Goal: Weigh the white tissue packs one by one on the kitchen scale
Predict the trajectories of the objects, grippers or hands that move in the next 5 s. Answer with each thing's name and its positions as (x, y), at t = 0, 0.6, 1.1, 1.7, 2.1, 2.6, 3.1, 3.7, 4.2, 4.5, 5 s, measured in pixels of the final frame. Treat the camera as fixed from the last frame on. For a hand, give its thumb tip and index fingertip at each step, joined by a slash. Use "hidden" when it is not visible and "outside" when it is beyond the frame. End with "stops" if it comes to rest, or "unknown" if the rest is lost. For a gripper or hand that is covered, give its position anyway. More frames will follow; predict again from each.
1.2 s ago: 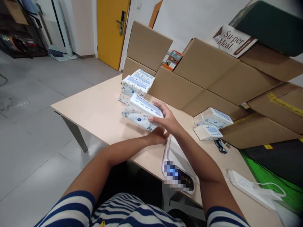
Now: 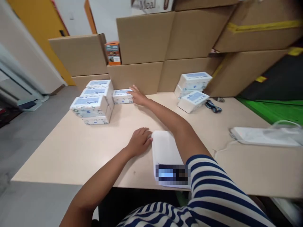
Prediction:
white Manhua tissue pack: (193, 102) (187, 104) (179, 115) (180, 108) (175, 134) (181, 136) (181, 136) (181, 136) (181, 136) (179, 137) (170, 125)
left hand: (151, 138)/(153, 134) (150, 136)/(152, 132) (152, 135)/(153, 131) (153, 136)/(154, 131) (155, 135)/(151, 125) (151, 129)/(145, 121) unknown
right hand: (135, 98)/(128, 93) (177, 102)/(181, 96) (186, 131)/(171, 106) (176, 119)/(175, 99) (175, 152)/(163, 124) (218, 108)/(208, 96) (211, 114)/(206, 107) (217, 115)/(204, 109) (226, 116)/(208, 109) (196, 153)/(183, 116) (178, 128)/(179, 115)

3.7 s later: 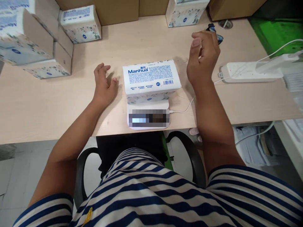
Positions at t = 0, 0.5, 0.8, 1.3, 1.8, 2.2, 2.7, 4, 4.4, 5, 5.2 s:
white Manhua tissue pack: (151, 81) (151, 81) (148, 83) (142, 68) (74, 18) (72, 21) (68, 4) stops
white Manhua tissue pack: outside outside outside outside outside outside outside outside outside (145, 84) (151, 79)
left hand: (119, 80)/(111, 68) (119, 80)/(112, 69) (117, 79)/(111, 69) (111, 81)/(108, 74) (113, 86)/(109, 77) (117, 90)/(112, 82) (112, 86)/(110, 81) (113, 85)/(110, 80) (114, 83)/(110, 76) (122, 95)/(129, 73) (128, 86)/(123, 73)
right hand: (198, 39)/(185, 38) (210, 36)/(190, 35) (160, 96)/(156, 50) (147, 70)/(153, 52) (68, 15)/outside (75, 24)/(67, 11) (137, 3)/outside outside outside (145, 98)/(147, 108) (183, 69)/(192, 87)

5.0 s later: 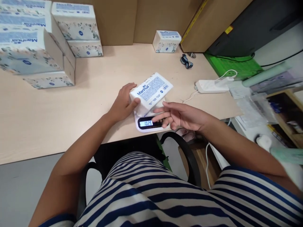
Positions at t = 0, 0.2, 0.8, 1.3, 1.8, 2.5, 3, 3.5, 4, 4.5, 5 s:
white Manhua tissue pack: (151, 93) (155, 89) (155, 92) (155, 93) (155, 94) (155, 94) (155, 94) (155, 94) (155, 94) (150, 95) (103, 73)
left hand: (139, 101)/(137, 85) (135, 95)/(128, 84) (129, 88)/(131, 95) (130, 88)/(134, 93) (131, 89)/(135, 94) (132, 88)/(135, 95) (125, 84)/(129, 90) (121, 83)/(125, 85) (119, 82)/(121, 78) (110, 83)/(115, 84) (96, 86)/(98, 83)
right hand: (157, 103)/(155, 112) (180, 82)/(186, 95) (175, 62)/(161, 74) (177, 67)/(162, 78) (172, 66)/(162, 78) (174, 66)/(163, 78) (185, 61)/(169, 73) (196, 63)/(172, 71) (189, 66)/(172, 64) (156, 107)/(153, 83) (110, 78)/(108, 58)

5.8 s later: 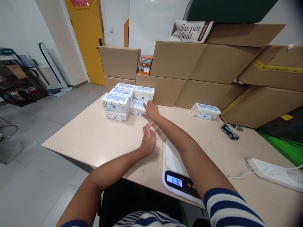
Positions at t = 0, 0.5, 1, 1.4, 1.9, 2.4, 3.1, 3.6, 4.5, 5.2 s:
white Manhua tissue pack: (205, 111) (205, 111) (206, 112) (196, 114) (189, 126) (186, 122) (195, 146) (191, 150) (197, 151) (196, 151)
left hand: (152, 127)/(152, 123) (154, 125)/(152, 121) (155, 126)/(152, 125) (155, 125)/(152, 122) (157, 123)/(154, 120) (158, 125)/(155, 120) (164, 131)/(163, 130) (171, 140)/(170, 139) (164, 128)/(168, 134) (165, 126)/(168, 133)
right hand: (141, 114)/(144, 103) (172, 115)/(172, 107) (197, 106)/(204, 105) (187, 120)/(194, 109) (186, 134)/(189, 112) (179, 130)/(188, 114) (193, 160)/(191, 134) (188, 163)/(184, 135) (269, 149)/(247, 129) (233, 155)/(212, 138)

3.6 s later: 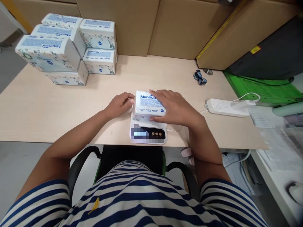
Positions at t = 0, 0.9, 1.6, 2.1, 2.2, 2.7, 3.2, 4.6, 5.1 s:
white Manhua tissue pack: (152, 106) (159, 106) (158, 106) (149, 102) (136, 84) (97, 59) (95, 56) (91, 45) (91, 45)
left hand: (134, 100)/(135, 99) (126, 88)/(133, 95) (126, 86)/(134, 94) (117, 86)/(126, 92) (106, 85)/(117, 87) (92, 91)/(106, 90) (93, 89)/(107, 88) (112, 94)/(114, 90) (102, 55)/(98, 37)
right hand: (150, 119)/(146, 92) (216, 87)/(205, 71) (184, 101)/(172, 88) (150, 110)/(147, 88) (138, 94)/(134, 70) (102, 67)/(100, 50) (100, 59)/(100, 46) (172, 94)/(173, 93) (168, 96)/(169, 95)

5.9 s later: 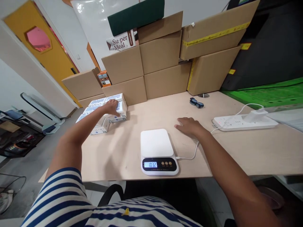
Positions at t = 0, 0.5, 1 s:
white Manhua tissue pack: (114, 108) (146, 133) (156, 137)
left hand: (125, 115)/(120, 105) (148, 134)/(150, 115) (143, 120)/(144, 116)

